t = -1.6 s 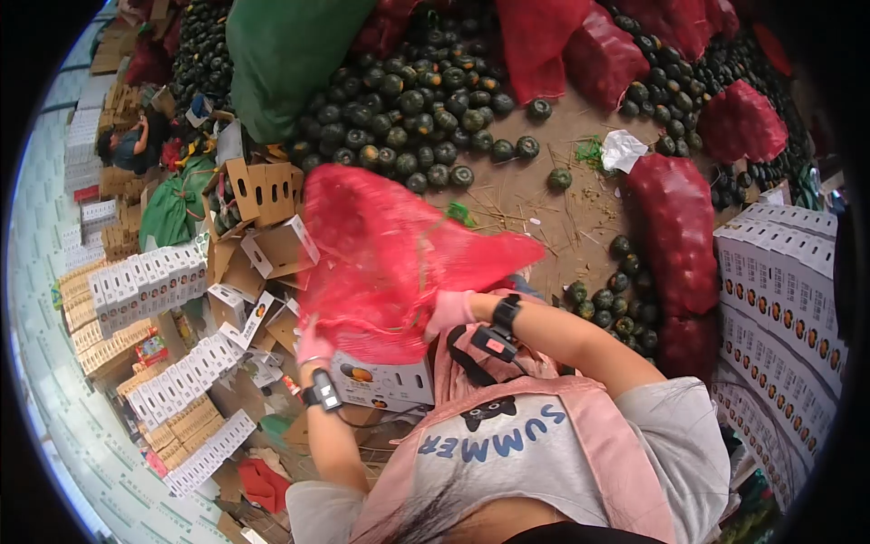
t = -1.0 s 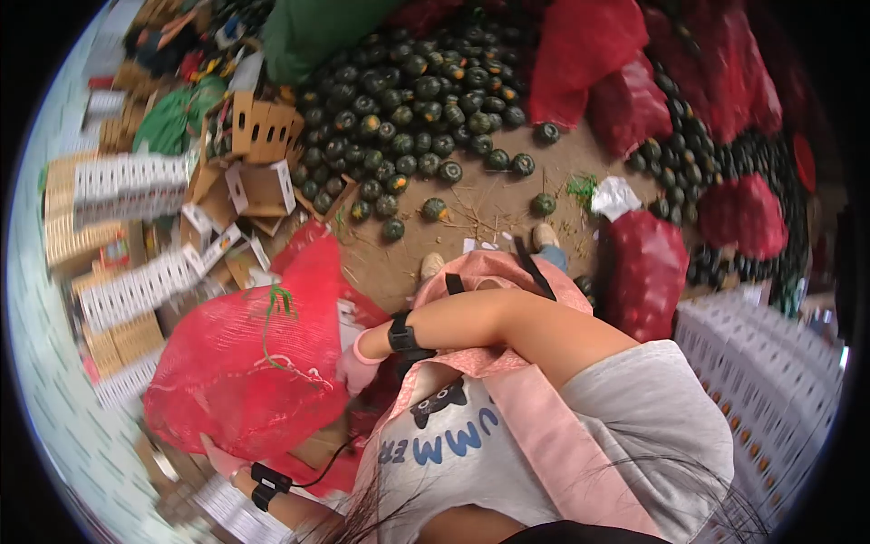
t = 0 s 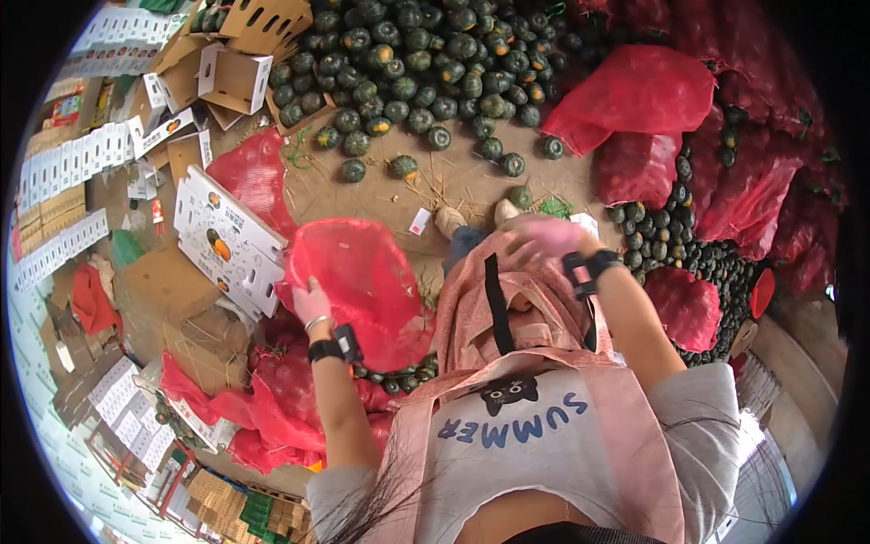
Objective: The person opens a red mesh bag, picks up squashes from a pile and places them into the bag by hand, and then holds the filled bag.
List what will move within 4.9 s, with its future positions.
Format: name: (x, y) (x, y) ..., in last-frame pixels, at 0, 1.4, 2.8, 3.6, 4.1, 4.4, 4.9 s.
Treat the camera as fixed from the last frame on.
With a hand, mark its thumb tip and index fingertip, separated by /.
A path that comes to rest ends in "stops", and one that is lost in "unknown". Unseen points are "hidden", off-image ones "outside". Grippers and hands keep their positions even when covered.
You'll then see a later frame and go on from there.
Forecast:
red mesh bag: (360, 292) (409, 141) (414, 143) (418, 133) stops
green squash: (519, 199) (496, 109) hidden hidden hidden hidden hidden
green squash: hidden (516, 61) (520, 58) (479, 71) hidden hidden hidden
dark green squash: hidden hidden (557, 57) (557, 57) (557, 57) (557, 57) (456, 91)
left hand: (310, 276)/(302, 285) (394, 150)/(386, 150) (389, 146)/(381, 151) (393, 135)/(379, 141) (391, 124)/(377, 131) (392, 121)/(379, 129) (398, 133)/(380, 132)
right hand: (522, 261)/(497, 239) (486, 101)/(496, 102) (512, 68)/(519, 51) (483, 81)/(479, 70) (526, 54)/(540, 51) (553, 58)/(564, 53) (461, 95)/(449, 84)

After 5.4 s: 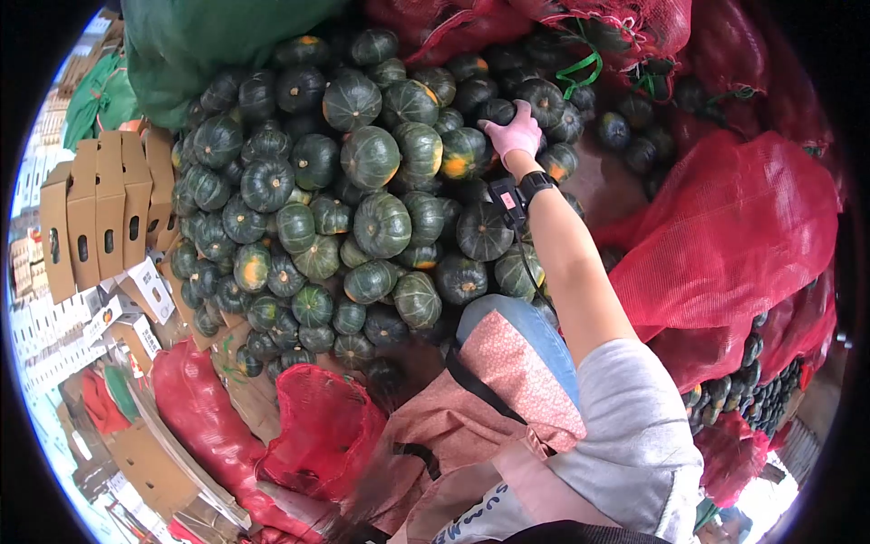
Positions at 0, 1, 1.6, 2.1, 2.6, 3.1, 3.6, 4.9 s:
red mesh bag: (324, 432) (321, 428) (319, 435) (315, 442) (299, 467) (292, 491) (278, 493) (248, 479)
striped squash with orange patch: (530, 230) (530, 230) (529, 228) (403, 364) (311, 412) (304, 443) hidden hidden
green squash with orange spot: hidden hidden hidden hidden (357, 296) (357, 296) (357, 296) (278, 303)
left hand: (267, 475)/(256, 462) (260, 480)/(258, 461) (260, 471)/(251, 455) (274, 471)/(258, 454) (280, 485)/(250, 471) (265, 492)/(249, 476) (240, 502)/(244, 473) (220, 471)/(225, 453)
right hand: (486, 125)/(520, 106) (568, 244)/(575, 218) (521, 237)/(533, 201) (422, 368)/(394, 321) (314, 378)/(298, 382) (317, 464)/(295, 409) (308, 383)/(312, 373) (271, 309)/(269, 287)

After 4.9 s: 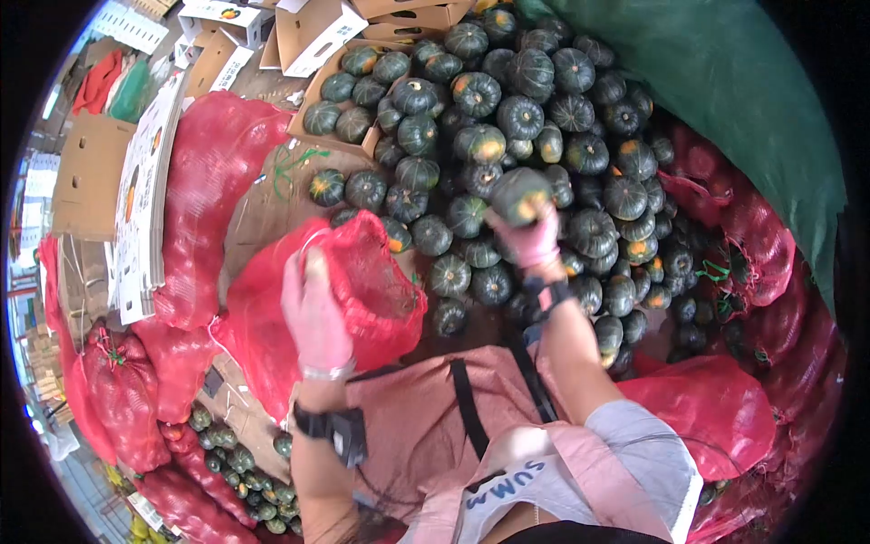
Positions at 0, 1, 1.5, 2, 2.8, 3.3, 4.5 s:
red mesh bag: (333, 299) (291, 308) (301, 267) (309, 283) (312, 297) (335, 284) (334, 295)
dark squash with yellow spot: (413, 97) (404, 98) (451, 183) hidden hidden hidden hidden
green and yellow squash: hidden hidden (396, 129) (408, 131) (415, 213) hidden hidden
dark green squash: hidden hidden hidden hidden hidden (511, 237) (490, 227)
left hand: (311, 254)/(324, 241) (276, 319)/(264, 281) (296, 279)/(275, 262) (295, 303)/(265, 279) (307, 295)/(277, 265) (330, 286)/(298, 248) (324, 294)/(289, 262)
right hand: (538, 199)/(525, 181) (402, 127)/(420, 86) (461, 186)/(450, 161) (390, 139)/(422, 106) (460, 191)/(423, 189) (455, 251)/(460, 219) (461, 236)/(463, 218)

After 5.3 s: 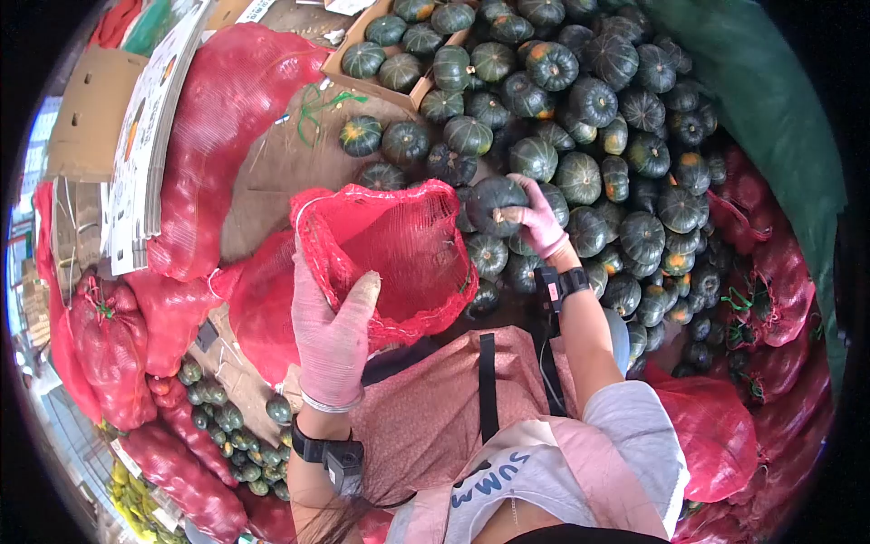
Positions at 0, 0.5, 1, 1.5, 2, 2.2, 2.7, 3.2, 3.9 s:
red mesh bag: (364, 272) (365, 267) (326, 263) (334, 282) (425, 269) (437, 256) (422, 249) (429, 237) (456, 269)
dark green squash: (496, 207) (469, 223) hidden hidden hidden hidden hidden hidden hidden
green squash: hidden (487, 109) (458, 123) (503, 210) hidden hidden hidden hidden hidden
dark green squash: hidden (513, 113) (513, 113) (513, 113) (513, 113) (501, 109) (507, 147) (500, 143) (523, 135)
left hand: (365, 280)/(325, 226) (373, 278)/(335, 221) (437, 320)/(421, 273) (402, 291)/(363, 245) (425, 300)/(381, 249) (434, 299)/(392, 245) (452, 270)/(412, 217) (453, 287)/(419, 232) (456, 270)/(418, 215)
right hand: (507, 212)/(507, 177) (477, 215)/(479, 193) (460, 154)/(441, 130) (525, 213)/(512, 177) (486, 170)/(501, 137) (493, 129)/(517, 96) (523, 191)/(518, 175) (493, 154)/(518, 137) (510, 145)/(543, 123)

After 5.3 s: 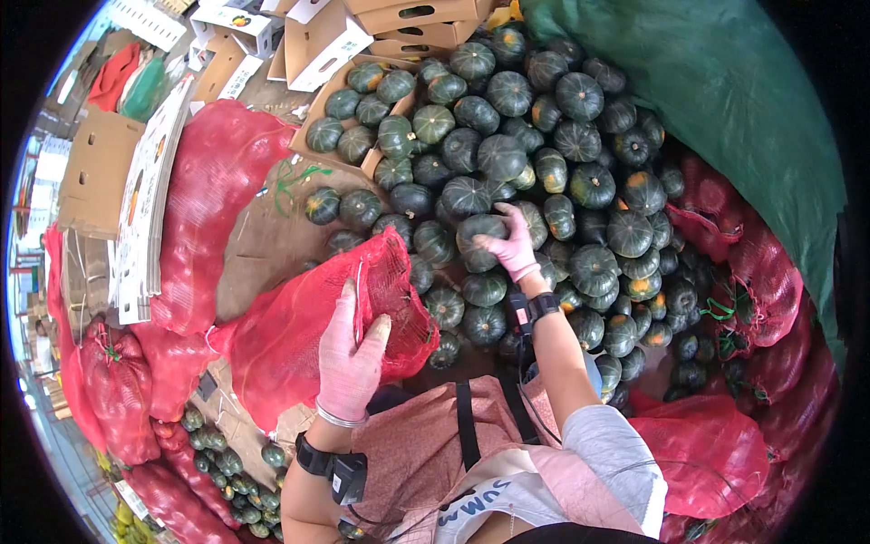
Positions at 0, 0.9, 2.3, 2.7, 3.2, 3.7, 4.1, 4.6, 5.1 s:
red mesh bag: (333, 326) (322, 318) (333, 297) (322, 280) (305, 272) (292, 248) (303, 287) (319, 265) (350, 294)
green squash: (502, 158) (498, 185) hidden hidden hidden hidden hidden hidden hidden
green squash: (508, 94) (508, 94) (523, 117) hidden hidden hidden hidden hidden hidden
dark squash with orange patch: hidden hidden hidden (492, 77) (443, 86) (298, 270) hidden hidden hidden
green squash: (396, 86) (396, 86) (396, 86) (396, 86) (396, 86) (396, 86) (396, 85) (379, 264) hidden
gray-green squash: hidden hidden hidden hidden hidden hidden hidden (463, 131) (493, 184)
left hand: (385, 321)/(357, 277) (382, 320)/(355, 274) (362, 291)/(326, 253) (350, 297)/(307, 263) (317, 308)/(287, 281) (286, 274)/(229, 262) (267, 318)/(229, 305) (307, 291)/(253, 266) (342, 297)/(290, 258)
right hand: (478, 238)/(494, 206) (492, 207)/(498, 167) (531, 139)/(534, 98) (404, 192)/(408, 187) (452, 89)/(445, 76) (358, 187)/(363, 176) (385, 82)/(417, 93) (392, 287)/(385, 240) (571, 193)/(525, 160)

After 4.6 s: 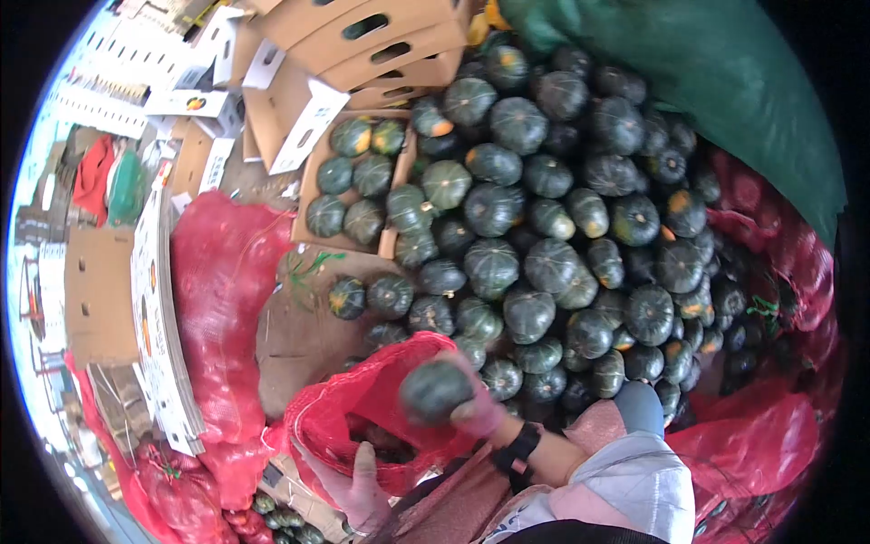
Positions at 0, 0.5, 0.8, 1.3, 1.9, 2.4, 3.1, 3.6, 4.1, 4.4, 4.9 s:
red mesh bag: (374, 415) (420, 451) (432, 456) (468, 429) (456, 429) (468, 452) (481, 418) (519, 450) (468, 468) (454, 462) (478, 442)
gray-green squash: (492, 209) (538, 265) (548, 257) (538, 186) hidden hidden hidden hidden hidden hidden hidden
green squash: (518, 124) (518, 124) (518, 124) (601, 118) (521, 231) stops
dark green squash: hidden (668, 164) (668, 164) (668, 164) (656, 159) (465, 478) hidden hidden hidden hidden hidden
dark green squash: hidden hidden hidden hidden hidden (635, 181) (635, 181) (649, 176) (461, 452) hidden hidden
green squash with orange patch: hidden (685, 212) (685, 212) (685, 212) (685, 212) (685, 212) (685, 212) (685, 212) (685, 212) (682, 208) (686, 193)
left hand: (372, 451)/(303, 429) (414, 460)/(346, 433) (427, 458)/(360, 433) (442, 441)/(376, 416) (419, 441)/(352, 413) (428, 477)/(355, 453) (449, 438)/(387, 409) (496, 449)/(448, 418) (417, 500)/(341, 480) (408, 493)/(336, 464) (442, 466)/(371, 429)
right hand: (456, 419)/(433, 357) (628, 267)/(573, 238) (638, 262)/(586, 232) (593, 130)/(608, 96) (644, 166)/(667, 144) (527, 422)/(523, 375) (706, 180)/(705, 161) (661, 198)/(662, 174) (573, 406)/(568, 371) (677, 226)/(680, 187) (674, 212)/(701, 179)

